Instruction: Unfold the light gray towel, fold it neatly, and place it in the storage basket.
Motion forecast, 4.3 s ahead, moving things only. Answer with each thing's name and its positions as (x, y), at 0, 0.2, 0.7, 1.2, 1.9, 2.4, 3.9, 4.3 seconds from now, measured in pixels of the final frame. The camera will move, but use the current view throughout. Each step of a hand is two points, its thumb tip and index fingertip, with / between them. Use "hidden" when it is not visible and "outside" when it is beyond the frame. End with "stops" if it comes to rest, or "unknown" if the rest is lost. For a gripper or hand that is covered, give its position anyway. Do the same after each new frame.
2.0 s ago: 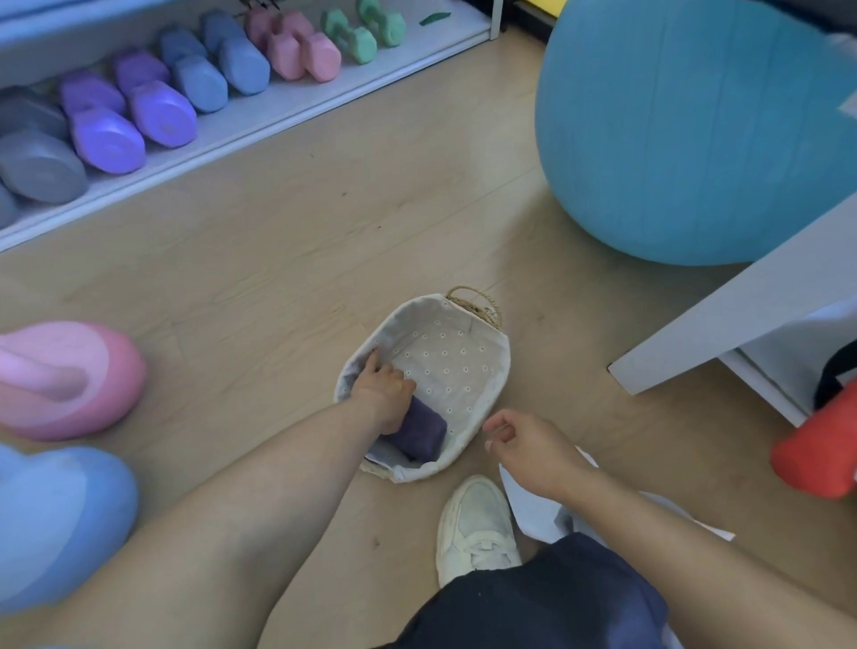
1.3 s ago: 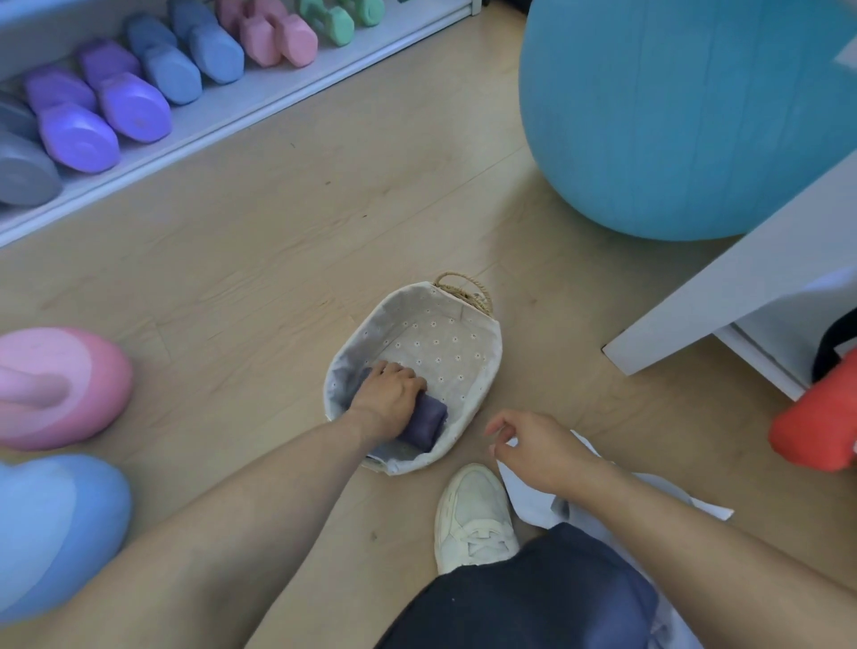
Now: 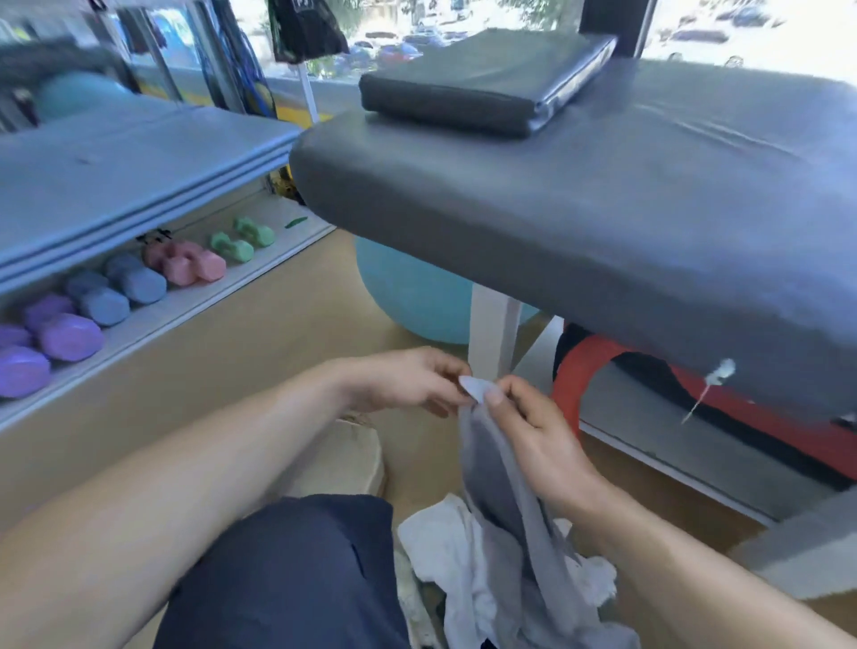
light gray towel: (516, 535) (541, 523) (703, 416) (835, 379) outside (798, 276) (846, 274) (842, 272)
left hand: (476, 406)/(465, 405) (506, 315)/(509, 344) (601, 416)/(627, 395) (542, 390)/(503, 394) (618, 55)/(598, 61) (607, 120)/(596, 123) (685, 157)/(621, 134) (703, 146)/(624, 129)
right hand: (486, 391)/(494, 419) (490, 372)/(511, 376) outside outside outside outside outside outside

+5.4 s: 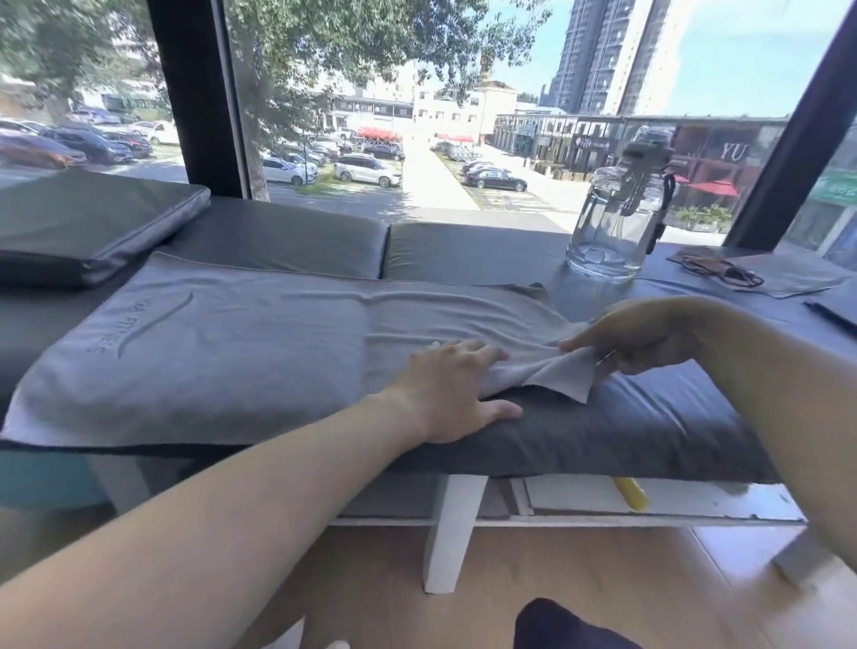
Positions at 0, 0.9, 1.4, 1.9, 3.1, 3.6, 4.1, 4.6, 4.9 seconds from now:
light gray towel: (328, 355) (349, 363) (365, 371) (389, 374) (219, 381) (228, 380) (231, 383) (239, 383) (240, 381)
left hand: (521, 403)/(507, 352) (558, 450)/(566, 377) unknown
right hand: (561, 353)/(563, 367) (540, 310)/(571, 320) (543, 291)/(558, 294) (532, 214)/(531, 220) (199, 251)/(208, 259) (171, 247)/(187, 254) (168, 272)/(157, 268) (197, 259)/(211, 267) (201, 253)/(215, 259)

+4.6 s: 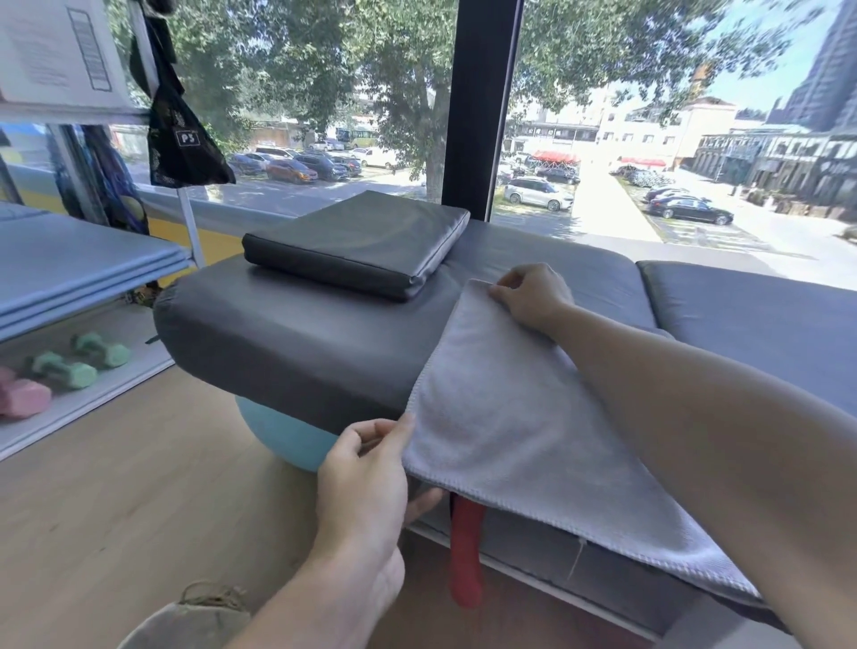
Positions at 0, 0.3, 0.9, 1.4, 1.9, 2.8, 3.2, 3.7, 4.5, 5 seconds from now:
light gray towel: (536, 428) (534, 425) (544, 421) (564, 416) (573, 404) (574, 404) (556, 392) (591, 412) (601, 468) (570, 460)
left hand: (411, 407)/(408, 430) (410, 412)/(428, 421) (447, 413)/(431, 425) (445, 418)/(429, 419) (571, 540)/(585, 420) (707, 504)/(680, 457) (688, 503)/(696, 465) (682, 481)/(713, 547) (553, 501)/(589, 569) (492, 469)/(517, 478)
right hand: (486, 284)/(497, 294) (490, 278)/(497, 284) (511, 292)/(521, 278) (657, 335)/(663, 322) (631, 624)/(591, 442) (717, 495)/(708, 489) (682, 357)/(692, 347) (777, 351)/(770, 323) (611, 311)/(618, 297) (571, 309)/(578, 296)

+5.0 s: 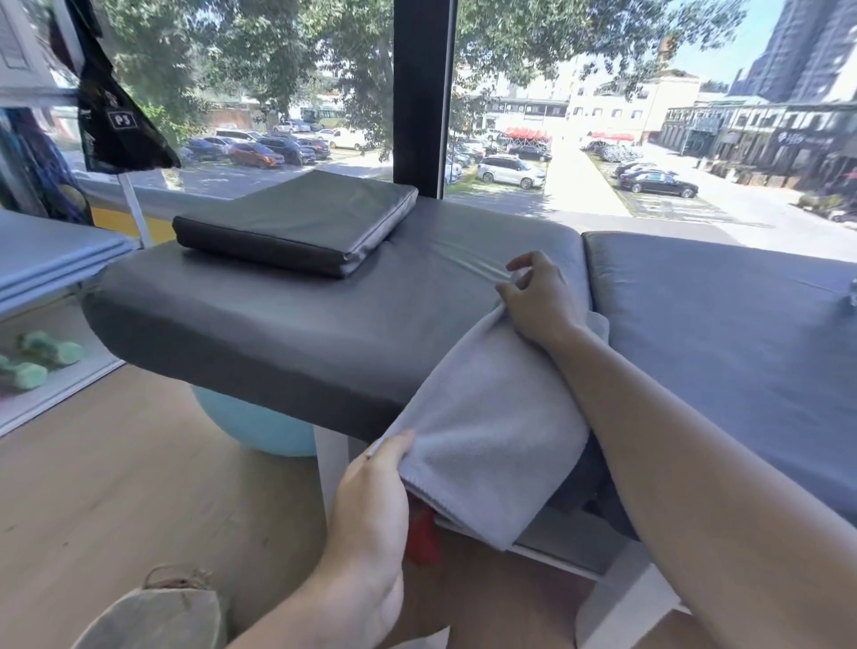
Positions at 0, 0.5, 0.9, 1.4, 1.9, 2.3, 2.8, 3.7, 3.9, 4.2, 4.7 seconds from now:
light gray towel: (493, 418) (498, 415) (503, 414) (533, 387) (563, 362) (543, 356) (540, 362) (551, 360) (550, 349) (548, 287) (531, 382)
left hand: (412, 428)/(435, 435) (457, 448)/(424, 448) (446, 433)/(463, 440) (446, 350)/(487, 387) (549, 347)/(505, 371) (504, 311)/(496, 329) (520, 328)/(476, 340) (556, 349)/(567, 306) (559, 342)/(537, 299) (516, 306)/(488, 268) (488, 413)/(501, 365)
right hand: (499, 278)/(507, 265) (491, 308)/(479, 288) (473, 441)/(456, 372) (586, 452)/(534, 404) (611, 329)/(585, 357) (572, 319)/(567, 321) (573, 330)/(588, 343) (590, 301)/(553, 308) (590, 312)/(573, 300) (578, 303)/(624, 282) (555, 435)/(530, 350)

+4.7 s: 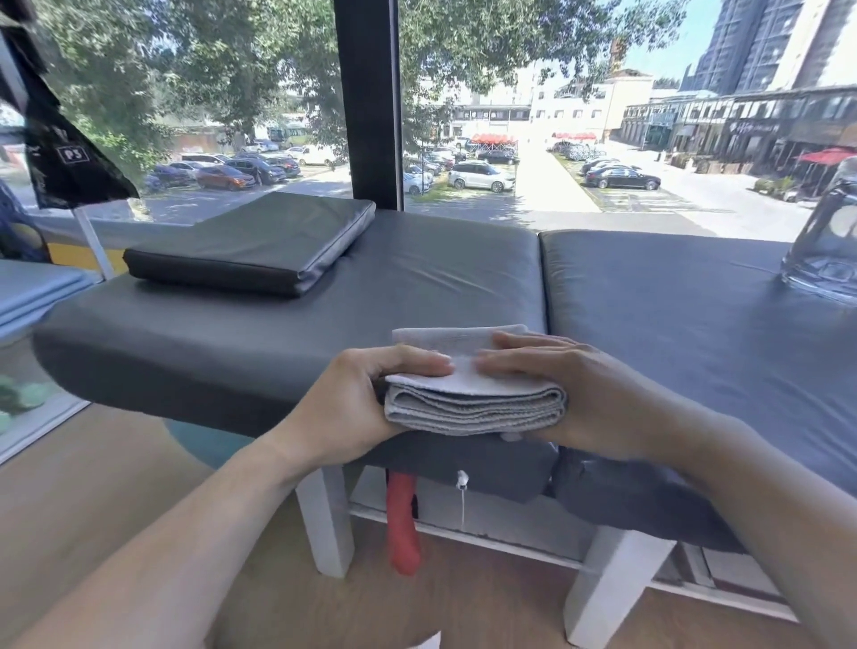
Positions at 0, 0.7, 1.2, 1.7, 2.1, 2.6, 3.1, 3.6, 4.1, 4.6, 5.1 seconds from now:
light gray towel: (474, 383) (469, 357) (466, 358) (462, 360) (456, 356) (463, 377) (466, 376) (198, 460) outside outside outside
left hand: (437, 416)/(446, 369) (446, 323)/(415, 359) (444, 324)/(402, 350) (444, 359)/(396, 331) (411, 369)/(446, 322) (391, 399)/(450, 361) (431, 406)/(416, 350) (158, 503)/(177, 442) outside outside outside
right hand: (499, 431)/(471, 352) (500, 327)/(514, 352) (484, 331)/(492, 352) (480, 398)/(464, 318) (501, 375)/(494, 346) (493, 389)/(500, 387) (498, 394)/(509, 353) (197, 511)/(204, 431) outside outside outside

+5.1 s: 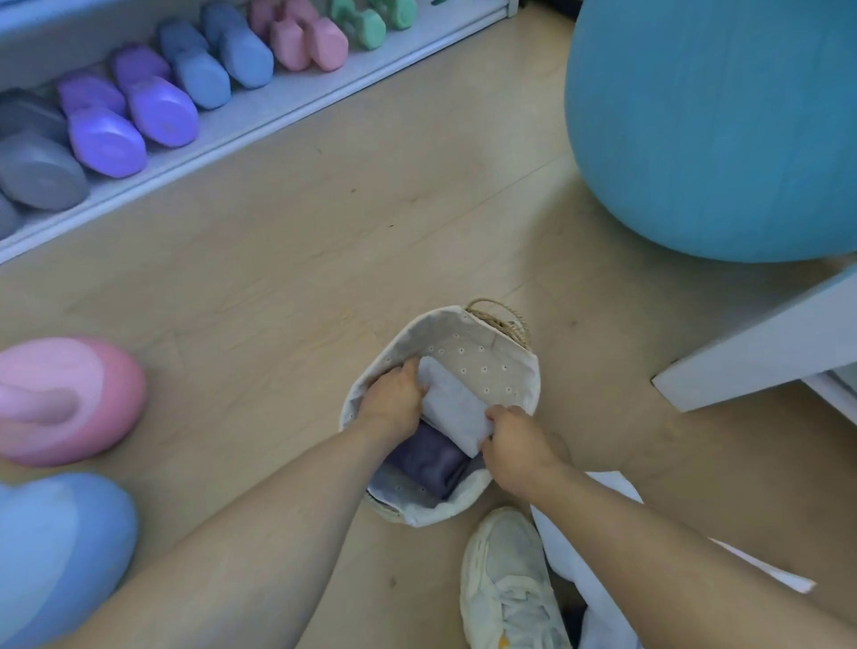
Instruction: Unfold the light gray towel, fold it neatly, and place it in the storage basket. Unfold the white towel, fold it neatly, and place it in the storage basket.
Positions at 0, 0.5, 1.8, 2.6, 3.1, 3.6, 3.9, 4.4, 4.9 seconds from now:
white towel: (592, 569) (592, 569) outside hidden hidden hidden hidden hidden hidden
left hand: (419, 383)/(414, 358) (487, 441)/(463, 393) outside unknown
right hand: (486, 443)/(488, 425) (490, 440)/(485, 416) outside unknown

